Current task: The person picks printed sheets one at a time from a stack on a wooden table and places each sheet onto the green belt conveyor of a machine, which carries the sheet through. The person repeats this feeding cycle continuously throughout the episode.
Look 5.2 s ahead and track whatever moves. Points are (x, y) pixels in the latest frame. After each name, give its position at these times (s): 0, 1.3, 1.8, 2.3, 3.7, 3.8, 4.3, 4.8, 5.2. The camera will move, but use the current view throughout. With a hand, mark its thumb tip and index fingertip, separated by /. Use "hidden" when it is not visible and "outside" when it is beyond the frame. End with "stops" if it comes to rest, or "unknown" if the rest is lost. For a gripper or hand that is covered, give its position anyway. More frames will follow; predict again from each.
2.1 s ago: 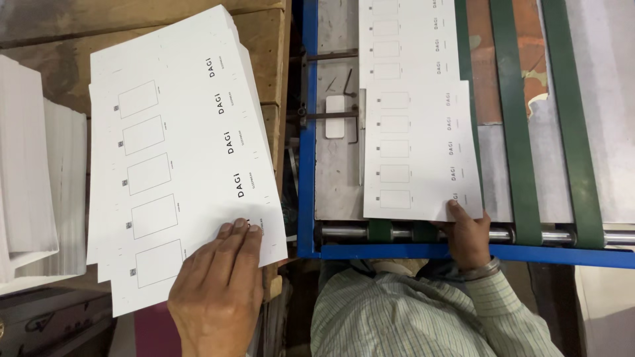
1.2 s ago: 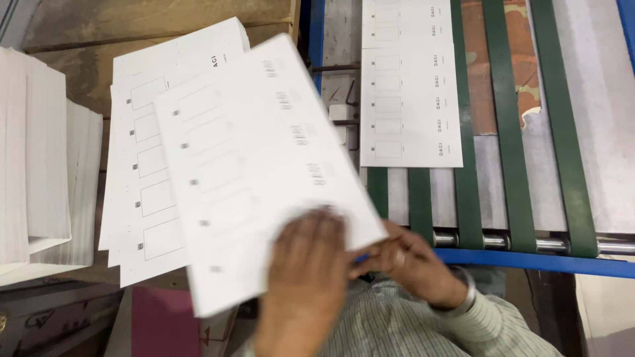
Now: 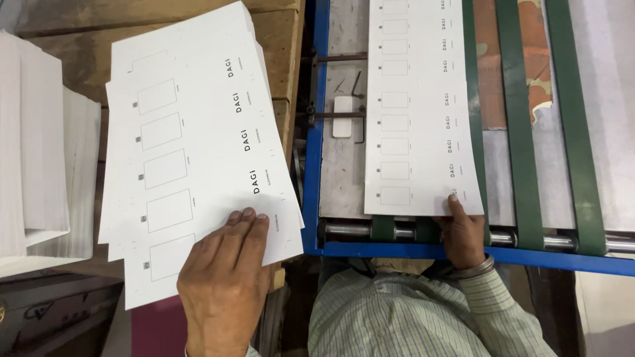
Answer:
white printed DAGI sheet: (421, 147) (419, 45) (419, 45) (419, 45) hidden hidden hidden hidden hidden
white printed DAGI sheet: (198, 178) (436, 175) (422, 161) (427, 33) (427, 33) (427, 33) (427, 33) hidden hidden
white printed DAGI sheet: hidden (198, 176) (202, 180) (195, 174) (429, 164) (429, 157) (411, 112) stops
white printed DAGI sheet: hidden hidden hidden hidden (184, 163) (186, 164) (188, 190) (230, 170) (401, 124)
white printed DAGI sheet: hidden hidden hidden hidden hidden hidden hidden (124, 193) (178, 173)
left hand: (269, 254)/(261, 221) (277, 245)/(260, 217) (282, 256)/(259, 216) (237, 248)/(241, 202) (259, 241)/(255, 216) (260, 246)/(255, 217) (271, 254)/(262, 231) (315, 249)/(309, 213) (282, 246)/(258, 215)
right hand: (455, 200)/(448, 195) (473, 226)/(468, 224) (456, 212)/(452, 207) (422, 232)/(402, 221) (458, 218)/(454, 212) (461, 214)/(453, 206) (427, 231)/(411, 223) (392, 259)/(360, 229) (456, 185)/(452, 176)

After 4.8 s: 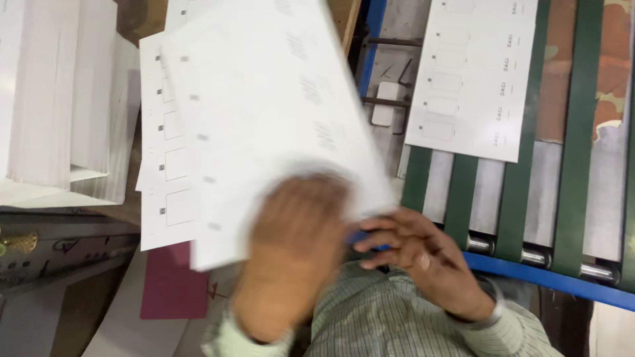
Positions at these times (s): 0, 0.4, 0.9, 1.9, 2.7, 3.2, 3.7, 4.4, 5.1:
white printed DAGI sheet: (273, 134) (442, 119) (460, 156) (474, 86) (474, 86) hidden hidden hidden hidden
white printed DAGI sheet: (169, 139) (224, 127) (221, 135) (356, 116) (477, 159) (452, 116) stops
white printed DAGI sheet: hidden hidden hidden (210, 89) (224, 88) (224, 86) (338, 124) (471, 168) (464, 133)
white printed DAGI sheet: hidden hidden hidden hidden hidden hidden (199, 98) (226, 90) (229, 106)
left hand: (347, 228)/(347, 190) (310, 221)/(291, 186) (285, 216)/(279, 187) (381, 254)/(357, 213) (289, 192)/(273, 172) (263, 173)/(268, 151) (388, 233)/(387, 198) (274, 164)/(265, 153) (278, 207)/(276, 181)
right hand: (422, 251)/(391, 217) (490, 190)/(487, 180) (497, 217)/(493, 211) (427, 213)/(413, 198) (489, 232)/(487, 222) (489, 224)/(473, 216) (420, 212)/(402, 181) (504, 231)/(505, 219) (491, 195)/(477, 192)

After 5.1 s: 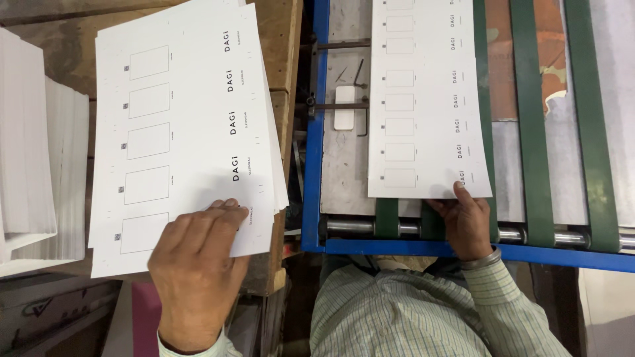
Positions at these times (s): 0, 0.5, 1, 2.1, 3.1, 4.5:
white printed DAGI sheet: (427, 129) (426, 95) (426, 95) hidden hidden hidden
white printed DAGI sheet: (182, 144) (261, 154) (433, 133) (424, 119) (424, 119) hidden
white printed DAGI sheet: hidden (144, 141) (178, 131) (188, 151) (439, 170) (408, 20)
white printed DAGI sheet: hidden hidden hidden hidden (183, 144) (309, 145)
left hand: (249, 237)/(241, 213) (331, 248)/(330, 205) (252, 217)/(240, 193) (235, 241)/(235, 213) (260, 223)/(257, 205) (381, 280)/(349, 231)
right hand: (461, 185)/(449, 183) (404, 251)/(373, 217) (472, 189)/(472, 176) (440, 220)/(422, 212) (484, 222)/(482, 217) (419, 216)/(398, 201)

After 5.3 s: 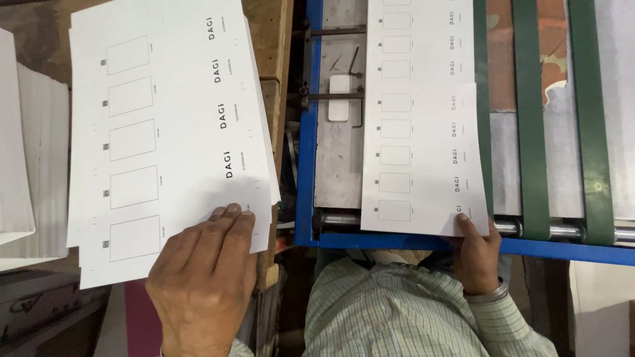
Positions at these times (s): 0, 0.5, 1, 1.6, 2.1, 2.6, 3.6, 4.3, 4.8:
white printed DAGI sheet: (423, 159) (411, 20) (411, 20) (411, 20) (411, 20) hidden hidden hidden hidden
white printed DAGI sheet: (171, 144) (169, 144) (263, 160) (432, 155) (420, 141) (416, 106) (416, 106) (416, 106) hidden
white printed DAGI sheet: hidden hidden (127, 149) (159, 138) (163, 143) (156, 149) (421, 153) (372, 69) (372, 69)
white printed DAGI sheet: hidden hidden hidden hidden hidden hidden (142, 127) (121, 115) (125, 89)
left hand: (245, 228)/(246, 217) (244, 242)/(237, 213) (385, 278)/(370, 246) (242, 222)/(238, 204) (239, 234)/(238, 210) (203, 242)/(205, 202) (234, 221)/(232, 201) (236, 252)/(228, 205) (162, 191)/(175, 181)
right hand: (463, 215)/(460, 207) (455, 201)/(438, 199) (386, 224)/(354, 213) (477, 213)/(475, 201) (463, 198)/(458, 192) (438, 211)/(422, 198) (474, 221)/(471, 211) (457, 198)/(442, 194) (424, 194)/(403, 185)

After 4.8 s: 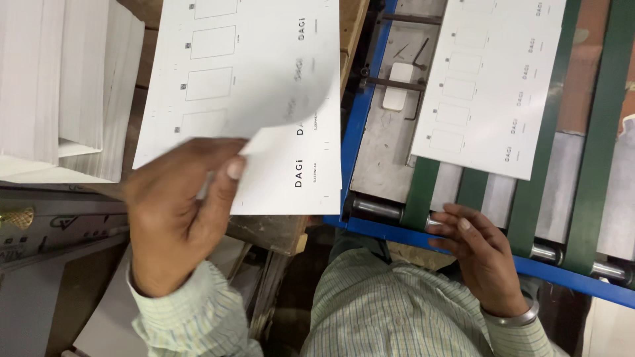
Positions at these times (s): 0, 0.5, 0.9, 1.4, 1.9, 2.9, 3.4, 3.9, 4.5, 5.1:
white printed DAGI sheet: (243, 69) (426, 116) (488, 164) (482, 131) (462, 6) (462, 6) (462, 6) hidden hidden hidden
white printed DAGI sheet: (283, 169) (283, 169) (245, 104) (248, 103) (292, 108) (456, 161) (418, 93) stops
white printed DAGI sheet: hidden hidden hidden hidden (170, 101) (203, 107) (164, 106) (284, 134) (418, 151) (410, 116)
white printed DAGI sheet: hidden hidden hidden hidden hidden hidden hidden (150, 101) (193, 75) (194, 71)
left hand: (244, 164)/(254, 157) (354, 246)/(339, 212) (287, 199)/(289, 183) (292, 205)/(291, 188) (318, 226)/(328, 191) (262, 205)/(263, 188) (217, 203)/(222, 176) (363, 278)/(362, 242) (249, 156)/(248, 132) (250, 147)/(245, 121)
right hand: (465, 219)/(445, 205) (486, 191)/(484, 175) (512, 229)/(512, 220) (502, 193)/(488, 195) (446, 244)/(420, 211) (481, 238)/(478, 231) (458, 223)/(442, 216) (389, 221)/(368, 203) (453, 211)/(454, 204) (439, 178)/(434, 178)

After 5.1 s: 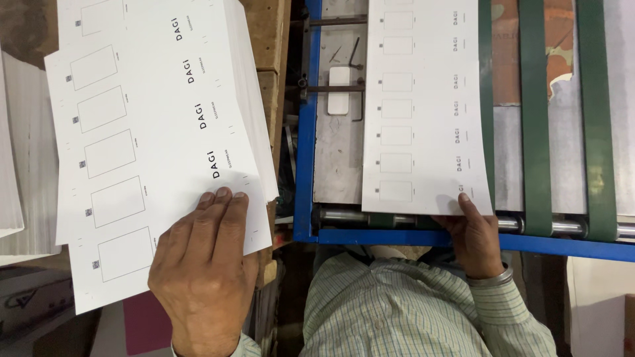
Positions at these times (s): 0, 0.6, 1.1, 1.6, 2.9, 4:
white printed DAGI sheet: (425, 137) (394, 52) (394, 52) (394, 52) hidden hidden
white printed DAGI sheet: (157, 164) (263, 163) (426, 134) (412, 170) (401, 128) (401, 128)
white printed DAGI sheet: hidden (105, 126) (141, 127) (155, 163) (249, 227) (410, 169)
white printed DAGI sheet: hidden hidden hidden hidden (90, 227) (153, 217)
left hand: (251, 232)/(239, 204) (365, 268)/(356, 225) (234, 224)/(203, 179) (242, 238)/(226, 224) (364, 348)/(351, 305) (227, 313)/(229, 283)
right hand: (467, 199)/(458, 197) (391, 256)/(359, 219) (473, 189)/(471, 182) (456, 230)/(453, 221) (388, 264)/(365, 238) (448, 215)/(442, 209)

